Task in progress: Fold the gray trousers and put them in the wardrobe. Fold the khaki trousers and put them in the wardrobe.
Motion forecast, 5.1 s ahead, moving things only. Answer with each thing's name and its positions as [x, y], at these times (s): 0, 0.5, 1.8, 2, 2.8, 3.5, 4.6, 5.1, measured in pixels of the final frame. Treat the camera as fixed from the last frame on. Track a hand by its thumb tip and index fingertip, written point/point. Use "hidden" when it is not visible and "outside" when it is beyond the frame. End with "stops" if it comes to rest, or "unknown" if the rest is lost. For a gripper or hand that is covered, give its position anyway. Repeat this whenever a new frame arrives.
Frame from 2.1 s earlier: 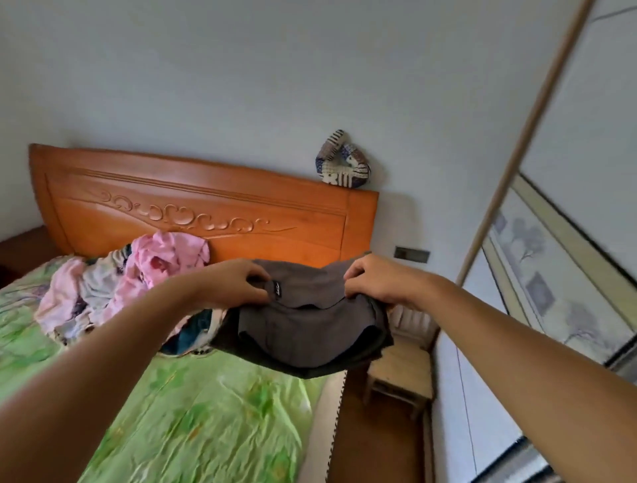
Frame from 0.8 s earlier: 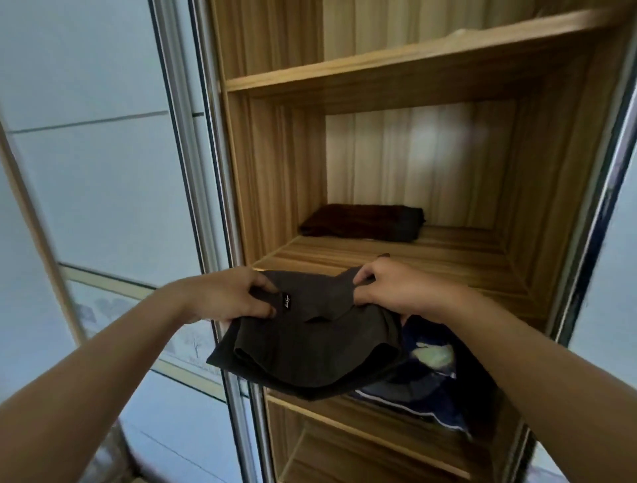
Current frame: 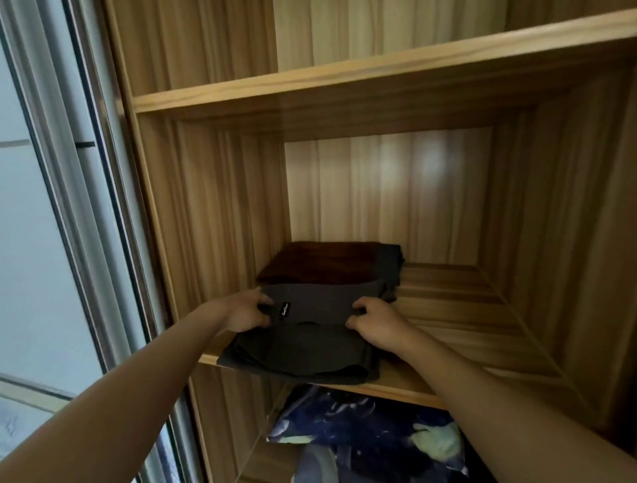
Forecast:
gray trousers: [309, 334] [297, 322] [300, 318] [293, 318] [269, 314] hidden hidden hidden
left hand: [271, 322]/[274, 302] [276, 297]/[271, 286] [279, 321]/[276, 306] [273, 321]/[269, 306] [391, 348]/[383, 336] outside unknown
right hand: [343, 318]/[352, 304] [329, 299]/[344, 281] [310, 318]/[326, 314] [300, 316]/[320, 309] [445, 370]/[471, 374] unknown

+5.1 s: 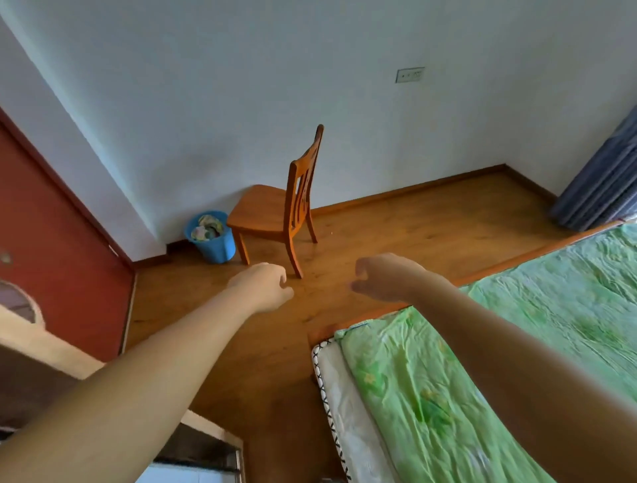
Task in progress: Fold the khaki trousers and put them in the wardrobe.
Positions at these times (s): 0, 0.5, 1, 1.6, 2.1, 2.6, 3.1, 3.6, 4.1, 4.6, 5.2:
left hand: [293, 287]/[285, 277] [295, 208]/[290, 206] [313, 163]/[312, 162] [415, 137]/[418, 137] [530, 135]/[533, 136] [610, 144]/[617, 150] outside outside outside outside [597, 276]/[596, 286]
right hand: [349, 282]/[357, 272] [335, 208]/[343, 206] [343, 168]/[354, 170] [437, 149]/[447, 154] [545, 144]/[555, 155] [618, 156]/[630, 169] outside outside outside outside [585, 294]/[580, 302]

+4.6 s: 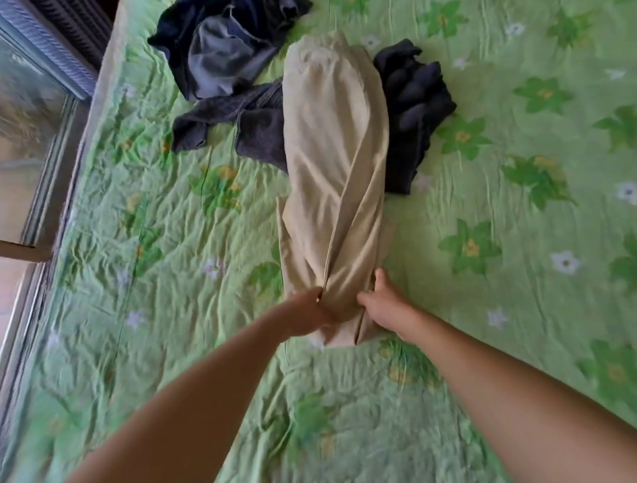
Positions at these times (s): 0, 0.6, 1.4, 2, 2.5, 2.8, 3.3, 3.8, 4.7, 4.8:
khaki trousers: [334, 194] [336, 299] [331, 310] [339, 367] outside hidden hidden hidden hidden hidden
left hand: [334, 321]/[328, 302] [328, 469]/[321, 437] [331, 234]/[323, 229] [326, 273]/[325, 268] unknown
right hand: [359, 294]/[371, 270] [388, 434]/[389, 417] [339, 270]/[335, 275] [347, 281]/[332, 285] unknown

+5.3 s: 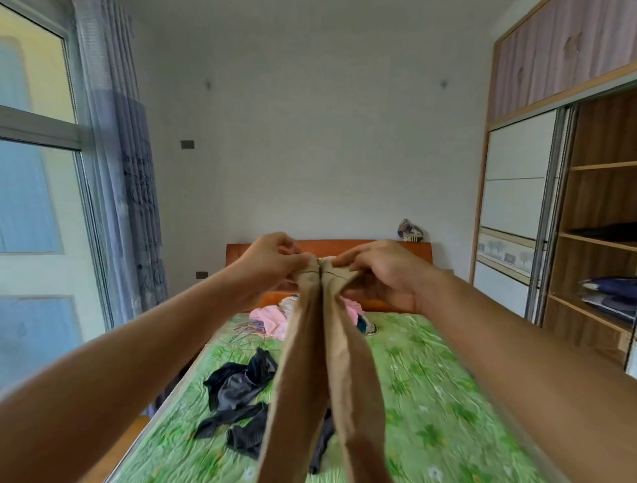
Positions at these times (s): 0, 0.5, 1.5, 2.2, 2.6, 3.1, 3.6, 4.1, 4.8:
khaki trousers: [323, 368] [348, 392] [335, 359] [342, 367] [290, 356] [265, 334] [225, 319] [303, 327] [394, 419]
left hand: [309, 258]/[301, 256] [339, 285]/[344, 248] [294, 260]/[308, 213] [302, 210]/[312, 209] [262, 197]/[271, 196] [226, 203]/[234, 200] [230, 221]/[224, 210] [263, 204]/[264, 190] [356, 321]/[353, 305]
right hand: [357, 273]/[337, 268] [346, 271]/[343, 266] [346, 256]/[349, 228] [384, 358]/[386, 364] [358, 334]/[350, 333] [335, 325]/[339, 320] [289, 221]/[290, 212] [383, 216]/[382, 211] [422, 331]/[425, 322]

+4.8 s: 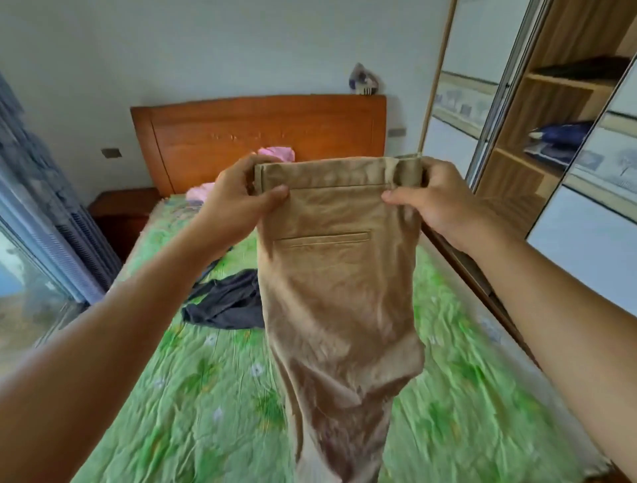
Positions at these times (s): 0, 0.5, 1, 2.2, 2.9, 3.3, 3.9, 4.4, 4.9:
khaki trousers: [340, 314] [341, 351] [337, 335] [330, 405] [335, 437] [329, 460] [332, 410] [332, 363] [328, 353]
left hand: [288, 191]/[282, 167] [300, 308]/[304, 301] [315, 304]/[307, 290] [314, 434]/[313, 432] outside outside outside [311, 397]/[309, 390] [307, 415]/[308, 409]
right hand: [380, 195]/[384, 183] [360, 297]/[366, 294] [351, 300]/[354, 298] [357, 451]/[358, 429] outside outside outside [358, 386]/[359, 393] [352, 410]/[351, 411]

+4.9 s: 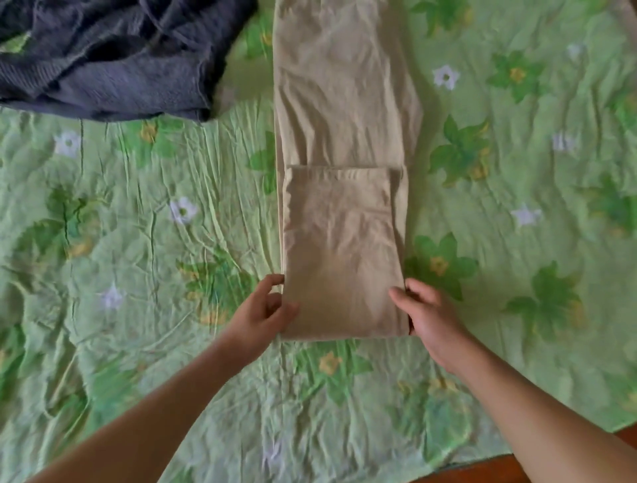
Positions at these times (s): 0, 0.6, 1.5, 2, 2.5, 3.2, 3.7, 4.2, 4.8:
khaki trousers: [343, 179] [352, 215] [355, 170] [353, 173] [356, 176] [366, 214] [366, 256] [364, 229] [356, 215]
left hand: [295, 302]/[296, 289] [303, 346]/[312, 346] [297, 141]/[291, 134] [312, 223]/[300, 220] [315, 293]/[310, 286] [308, 317]/[312, 325] [319, 368]/[324, 368] [297, 210]/[304, 209] [305, 262]/[305, 260]
right hand: [388, 288]/[388, 297] [394, 326]/[388, 324] [385, 119]/[391, 120] [387, 246]/[395, 248] [391, 292]/[392, 292] [410, 304]/[415, 309] [403, 354]/[403, 354] [388, 203]/[393, 213] [388, 252]/[395, 245]

